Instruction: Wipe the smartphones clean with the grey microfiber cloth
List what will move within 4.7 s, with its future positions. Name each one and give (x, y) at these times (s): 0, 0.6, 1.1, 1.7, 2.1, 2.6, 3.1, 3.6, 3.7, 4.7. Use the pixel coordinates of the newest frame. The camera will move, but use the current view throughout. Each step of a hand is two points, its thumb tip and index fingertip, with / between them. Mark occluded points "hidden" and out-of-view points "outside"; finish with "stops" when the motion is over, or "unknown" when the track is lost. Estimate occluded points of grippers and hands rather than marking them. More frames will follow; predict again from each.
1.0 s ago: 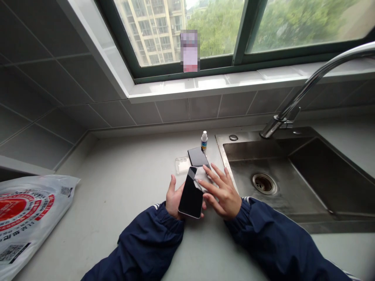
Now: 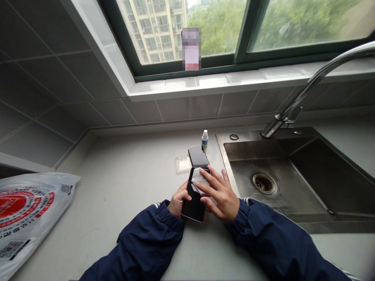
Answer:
lilac smartphone: (195, 195) (195, 193) (195, 193) (195, 194) (195, 194) (197, 194) (196, 192) (194, 191) (195, 192) (191, 188)
grey microfiber cloth: (199, 180) (203, 175) (191, 193) (192, 194) (196, 183) (205, 176) (198, 182) (189, 193) (193, 185) (195, 183)
left hand: (193, 198)/(198, 173) (188, 184)/(202, 179) (187, 180)/(201, 179) (189, 182)/(199, 178) (188, 183)/(197, 175) (190, 186)/(199, 174) (187, 182)/(196, 175) (187, 182)/(200, 179) (188, 184)/(197, 178) (180, 176)/(195, 171)
right hand: (204, 196)/(196, 184) (208, 187)/(201, 177) (197, 214)/(188, 198) (198, 211)/(190, 200) (199, 205)/(192, 196) (206, 186)/(202, 172) (202, 203)/(193, 185) (197, 227)/(184, 208) (198, 212)/(188, 195) (198, 210)/(190, 196)

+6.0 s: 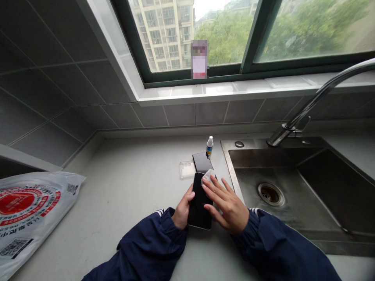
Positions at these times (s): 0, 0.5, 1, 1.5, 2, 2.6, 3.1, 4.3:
lilac smartphone: (201, 201) (200, 199) (197, 195) (190, 188) (190, 189) (198, 196) (206, 206) (206, 205)
grey microfiber cloth: (209, 180) (198, 193) (195, 195) (201, 194) (219, 195) (225, 194) (224, 182) hidden
left hand: (195, 192)/(203, 179) (188, 184)/(202, 181) (189, 183)/(209, 190) (183, 179)/(201, 179) (177, 179)/(199, 179) (193, 187)/(195, 174) (193, 188)/(206, 179) (187, 184)/(213, 185)
right hand: (209, 204)/(202, 186) (201, 225)/(191, 205) (198, 229)/(188, 210) (207, 214)/(196, 210) (222, 184)/(217, 174) (223, 181)/(217, 174) (225, 179)/(218, 172) (195, 226)/(188, 206)

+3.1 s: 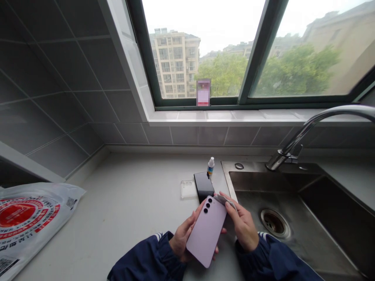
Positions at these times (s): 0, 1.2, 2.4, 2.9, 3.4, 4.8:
lilac smartphone: (207, 230) (207, 229) (206, 233) (200, 226) (201, 229) (209, 240)
grey microfiber cloth: (226, 205) hidden (221, 215) (218, 211) (222, 214) (230, 217)
left hand: (195, 210)/(208, 201) (188, 205)/(214, 207) (186, 208)/(209, 203) (182, 203)/(202, 198) (185, 203)/(208, 200) (193, 208)/(220, 211)
right hand: (226, 202)/(219, 193) (195, 254)/(189, 230) (224, 208)/(217, 202) (223, 212)/(219, 194) (224, 211)/(217, 197) (226, 207)/(223, 205)

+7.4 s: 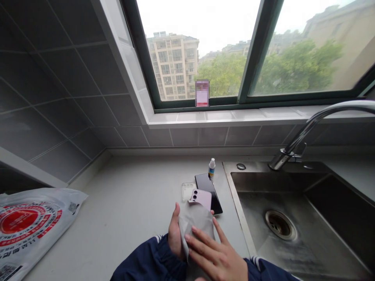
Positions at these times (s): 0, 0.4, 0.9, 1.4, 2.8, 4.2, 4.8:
grey microfiber cloth: (197, 230) (202, 227) (204, 227) (203, 222) (201, 223) (190, 235) (191, 242)
right hand: outside/(188, 252) (204, 250)/(197, 240) (200, 255)/(192, 238) (203, 250)/(197, 230) (200, 261)/(192, 236) (197, 258)/(185, 250) (196, 264)/(191, 259)

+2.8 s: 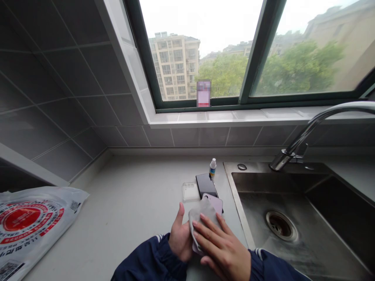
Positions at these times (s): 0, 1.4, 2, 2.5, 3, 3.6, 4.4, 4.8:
grey microfiber cloth: (202, 222) (191, 235) (193, 241) (193, 240) (207, 214) (202, 226) (201, 227) (209, 215)
left hand: (183, 204)/(217, 210) (181, 201)/(210, 204) (186, 205)/(212, 207) unknown
right hand: (201, 261)/(193, 235) (199, 257)/(186, 249) (197, 263)/(192, 258) (198, 261)/(192, 246) (213, 227)/(210, 205) (206, 239)/(200, 215) (210, 239)/(200, 219) (223, 218)/(211, 206)

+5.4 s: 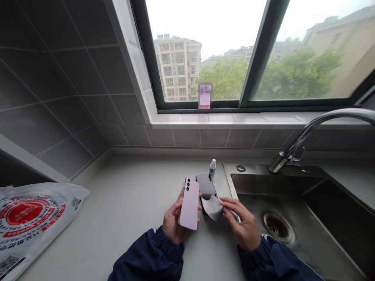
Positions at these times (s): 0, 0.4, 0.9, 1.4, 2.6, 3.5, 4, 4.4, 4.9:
lilac smartphone: (190, 205) (184, 194) (186, 193) stops
grey microfiber cloth: (213, 208) (212, 213) (210, 216) (208, 219) (227, 234) stops
black smartphone: (207, 190) (207, 190) (207, 190) (207, 190) (207, 190) (211, 194) (216, 202) (223, 215) (217, 212)
left hand: (183, 198)/(187, 186) (182, 192)/(180, 185) (187, 200)/(180, 181) (190, 201)/(180, 181) (197, 213)/(201, 208) (207, 225)/(212, 221) (209, 225)/(213, 229) (202, 209)/(214, 208) (200, 201)/(220, 200)
right hand: (226, 209)/(220, 204) (223, 212)/(217, 208) (222, 217)/(213, 213) (220, 220)/(211, 217) (221, 210)/(224, 193) (214, 205)/(219, 188) (225, 201)/(223, 191) (234, 212)/(228, 200) (227, 225)/(227, 223)

